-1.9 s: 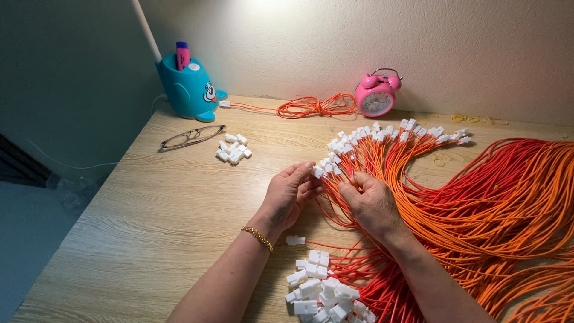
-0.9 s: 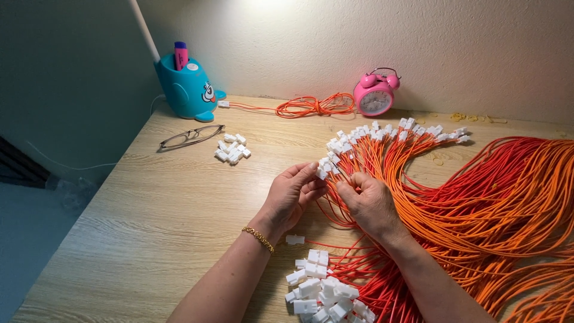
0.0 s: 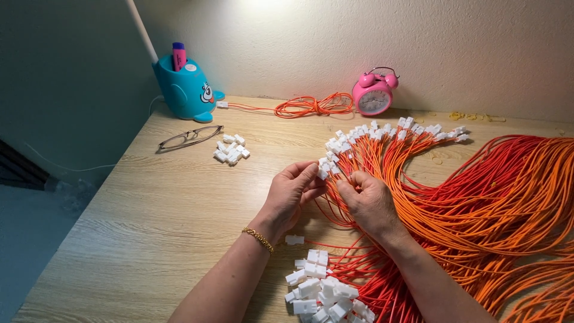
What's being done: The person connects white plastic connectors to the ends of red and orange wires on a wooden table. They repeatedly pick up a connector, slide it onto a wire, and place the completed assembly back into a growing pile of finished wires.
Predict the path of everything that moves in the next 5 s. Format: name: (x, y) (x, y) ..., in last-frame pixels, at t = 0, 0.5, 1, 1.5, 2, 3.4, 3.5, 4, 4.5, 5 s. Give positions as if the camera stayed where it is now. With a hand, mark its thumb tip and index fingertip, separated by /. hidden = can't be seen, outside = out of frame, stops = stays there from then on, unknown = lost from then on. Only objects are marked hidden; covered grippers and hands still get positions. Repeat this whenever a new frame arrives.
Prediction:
white connector on red wire: (322, 174) (324, 174) (324, 176) (324, 176) (318, 174) (304, 181) (302, 184) (302, 184) hidden hidden
white connector on red wire: (294, 240) (294, 240) (294, 240) (294, 240) (294, 240) (294, 240) (294, 240) (296, 233) (319, 177) (317, 176)
small bunch of orange wires with metal tips: (348, 181) (346, 180) (344, 180) (343, 178) (343, 177) (331, 182) (330, 182) (329, 185) (344, 179) (346, 181)
left hand: (316, 164)/(318, 164) (316, 164)/(319, 164) (319, 166)/(321, 165) (320, 166)/(320, 164) (315, 161)/(315, 156) (306, 163)/(305, 158) (300, 170)/(298, 161) (293, 245)/(296, 230) (314, 176)/(317, 171) (311, 172)/(317, 169)
right hand: (338, 186)/(343, 198) (337, 185)/(341, 196) (336, 184)/(337, 193) (337, 180)/(334, 188) (335, 178)/(331, 179) (331, 183)/(332, 185) (328, 183)/(329, 185) (327, 187)/(327, 188) (336, 180)/(337, 182) (341, 188)/(344, 190)

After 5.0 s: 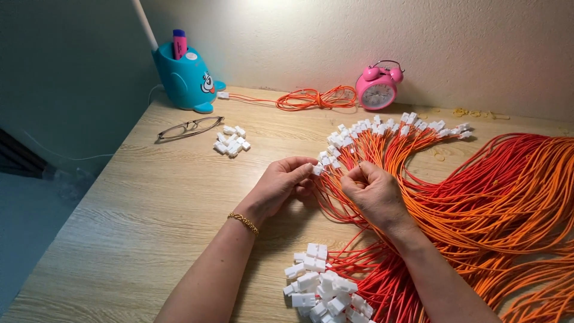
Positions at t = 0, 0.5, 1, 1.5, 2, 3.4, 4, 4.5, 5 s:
small bunch of orange wires with metal tips: (347, 176) (345, 177) (343, 178) (342, 179) (341, 179) (338, 180) (341, 174) (333, 174) (330, 177)
right hand: (341, 182)/(345, 185) (343, 184)/(345, 185) (340, 185)/(342, 187) (340, 185)/(340, 188) (340, 184)/(341, 187) (336, 185)/(337, 188) (342, 177)/(338, 179) (332, 175)/(327, 174) (332, 180)/(327, 176)

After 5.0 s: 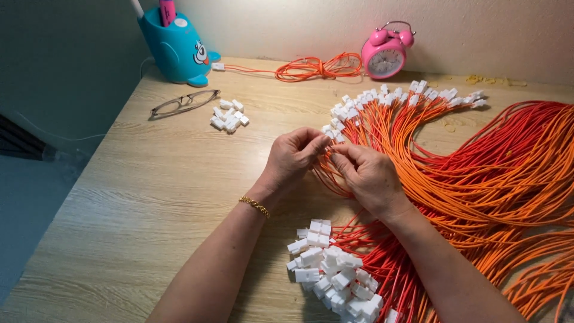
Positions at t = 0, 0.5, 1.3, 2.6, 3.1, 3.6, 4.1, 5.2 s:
white connector on red wire: (325, 146) (304, 155) hidden hidden hidden hidden hidden hidden
white connector on red wire: hidden hidden hidden hidden (313, 163) (312, 148) (316, 144) (317, 145)
small bunch of orange wires with metal tips: (334, 151) (329, 164) (342, 154) (342, 154) (342, 153) (345, 148) (344, 153) (343, 156)
left hand: (326, 136)/(326, 141) (300, 116)/(301, 119) (352, 228)/(338, 227) (335, 208)/(346, 193) (315, 154)/(314, 154) (312, 150)/(316, 138) (312, 138)/(316, 139) (314, 133)/(315, 145)
right hand: (336, 154)/(331, 150) (332, 164)/(329, 168) (340, 156)/(335, 162) (342, 154)/(337, 161) (342, 155)/(337, 162) (348, 149)/(343, 149) (345, 155)/(346, 158) (344, 160)/(346, 163)

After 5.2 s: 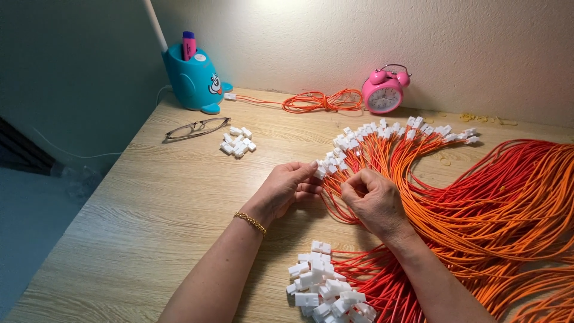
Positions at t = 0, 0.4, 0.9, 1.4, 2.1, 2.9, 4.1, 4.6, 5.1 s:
bundle of red and orange wires with white connectors: (414, 200) (414, 200) (414, 200) (414, 200) (414, 200) (414, 200) (418, 212) (410, 200) (408, 207)
left hand: (318, 161)/(318, 172) (318, 160)/(318, 172) (323, 160)/(321, 172) (323, 161)/(321, 173) (324, 162)/(322, 173) (324, 164)/(323, 169) (348, 204)/(344, 205) (356, 253)/(361, 247) (320, 183)/(324, 177)
right hand: (345, 187)/(347, 190) (343, 187)/(345, 189) (341, 183)/(341, 183) (340, 184)/(340, 185) (339, 185)/(338, 186) (337, 186)/(338, 185) (351, 218)/(364, 180) (355, 176)/(371, 154) (369, 234)/(365, 234)

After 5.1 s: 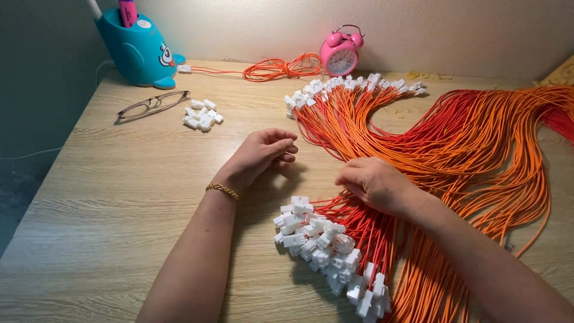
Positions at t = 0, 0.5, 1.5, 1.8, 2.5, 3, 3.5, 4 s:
white connector on red wire: hidden hidden (306, 168) (296, 143) (293, 142) (287, 145) (287, 152) (287, 154)
left hand: (294, 142)/(296, 138) (318, 174)/(316, 173) (320, 183)/(317, 171) (314, 177)/(308, 174) (295, 127)/(292, 129) (287, 130)/(286, 132) (292, 137)/(290, 138) (293, 141)/(291, 140)
right hand: (343, 184)/(340, 184) (341, 186)/(351, 183) (339, 163)/(341, 165) (348, 151)/(349, 155) (353, 154)/(349, 158) (413, 286)/(414, 282) outside outside

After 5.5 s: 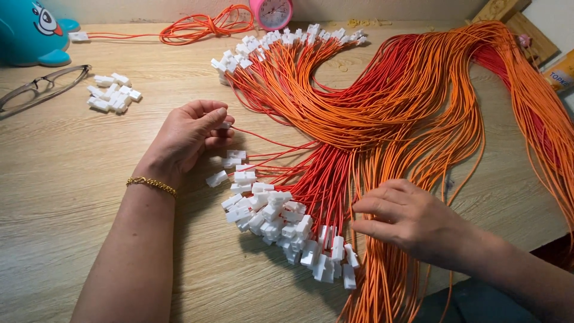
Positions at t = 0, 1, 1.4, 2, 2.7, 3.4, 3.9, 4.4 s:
white connector on red wire: (223, 126) (225, 126) (224, 126) (226, 126) (218, 107) (214, 106) (218, 107) (220, 103)
few orange wires with metal tips: hidden (364, 218) (357, 213) (391, 172) (254, 105) (248, 108) (252, 110) (243, 117)
left hand: (226, 111)/(225, 110) (225, 111)/(226, 108) (225, 111)/(226, 109) (227, 111)/(226, 110) (212, 94)/(217, 90) (208, 92)/(213, 93) (212, 92)/(214, 88) (215, 93)/(218, 91)
right hand: (372, 224)/(356, 225) (359, 226)/(364, 223) (353, 225)/(360, 221) (399, 187)/(390, 183) (249, 107)/(246, 105) (242, 106)/(237, 104) (245, 108)/(242, 108) (239, 117)/(228, 107)

